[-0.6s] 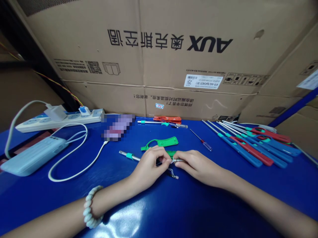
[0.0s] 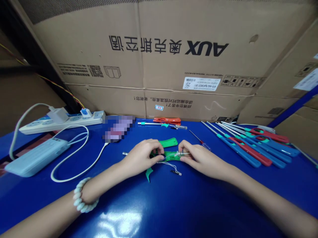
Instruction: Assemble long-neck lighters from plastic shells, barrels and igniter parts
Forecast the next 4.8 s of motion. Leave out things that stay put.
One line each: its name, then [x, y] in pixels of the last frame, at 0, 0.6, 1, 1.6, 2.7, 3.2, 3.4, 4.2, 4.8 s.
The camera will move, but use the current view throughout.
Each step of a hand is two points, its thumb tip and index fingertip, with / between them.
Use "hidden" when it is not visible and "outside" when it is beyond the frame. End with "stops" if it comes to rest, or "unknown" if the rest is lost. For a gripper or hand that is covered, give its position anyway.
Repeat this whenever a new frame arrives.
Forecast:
metal lighter barrel with wired igniter assembly: [159, 159] [157, 165] [159, 166] [157, 152] [158, 155] stops
green lighter shell half: [172, 156] [172, 156] [172, 156] [172, 156] [175, 160] stops
left hand: [164, 157]/[163, 157] [149, 163]/[153, 165] [152, 164]/[157, 167] [152, 151]/[154, 153] [150, 153]/[151, 158] stops
right hand: [181, 157]/[181, 155] [186, 163]/[185, 164] [190, 164]/[189, 165] [184, 151]/[182, 151] [184, 159]/[183, 159] [184, 158]/[184, 159] [183, 158]/[183, 160] [186, 158]/[184, 160] [185, 159]/[181, 160]

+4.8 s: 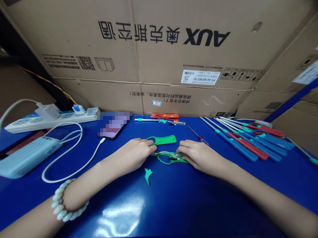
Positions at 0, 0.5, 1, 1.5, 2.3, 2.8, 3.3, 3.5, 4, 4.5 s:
metal lighter barrel with wired igniter assembly: [157, 154] [157, 153] [162, 154] stops
left hand: [149, 150]/[150, 156] [148, 152]/[148, 156] [164, 153]/[165, 154] [163, 152]/[166, 153] [162, 151]/[168, 152] [164, 152]/[165, 155] stops
right hand: [184, 155]/[179, 156] [184, 155]/[178, 156] [184, 153]/[175, 154] [183, 153]/[175, 154] [185, 153]/[176, 153] [185, 154]/[172, 155] [185, 155]/[174, 156] stops

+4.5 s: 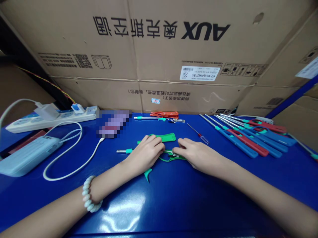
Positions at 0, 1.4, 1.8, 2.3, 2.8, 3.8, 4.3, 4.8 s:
right hand: [186, 153]/[175, 154] [183, 153]/[171, 154] [186, 153]/[175, 154] [181, 155]/[170, 156] [182, 155]/[172, 154] [175, 150]/[177, 153] [174, 151]/[176, 154] [173, 157]/[174, 156]

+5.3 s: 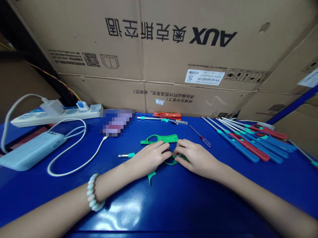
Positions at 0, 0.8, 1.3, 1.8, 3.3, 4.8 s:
left hand: [164, 154]/[169, 156] [167, 153]/[166, 156] [167, 154]/[166, 156] [167, 154]/[165, 156] [165, 155]/[168, 157] [156, 174]/[161, 169]
right hand: [176, 158]/[176, 158] [180, 157]/[180, 157] [182, 158]/[175, 158] [181, 157]/[175, 158] [181, 156]/[181, 159] [182, 159]/[182, 162]

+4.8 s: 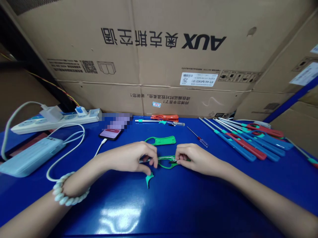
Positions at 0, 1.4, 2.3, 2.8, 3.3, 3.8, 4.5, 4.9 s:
teal plastic trigger: [149, 178] [163, 166] [168, 161] stops
left hand: [153, 176]/[158, 171] [157, 164]/[169, 166] [165, 157]/[170, 161] [167, 157]/[170, 161] [166, 157]/[168, 158] [165, 154]/[169, 157] [165, 154]/[168, 161] [166, 156]/[166, 161]

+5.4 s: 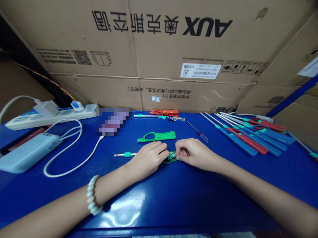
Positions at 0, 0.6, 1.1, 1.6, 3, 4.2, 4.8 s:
green lighter shell cover half: [160, 136] [160, 136] [160, 136] [160, 136] [164, 136] [163, 139] [165, 140]
left hand: [166, 153]/[164, 158] [165, 158]/[165, 160] [165, 161]/[167, 162] [164, 168]/[166, 164] [157, 144]/[165, 144] [152, 135]/[157, 136] [156, 138]/[158, 139]
right hand: [180, 157]/[180, 159] [189, 166]/[179, 161] [189, 163]/[186, 169] [189, 159]/[183, 166] [188, 149]/[185, 154] [185, 139]/[183, 142] [179, 141]/[180, 143]

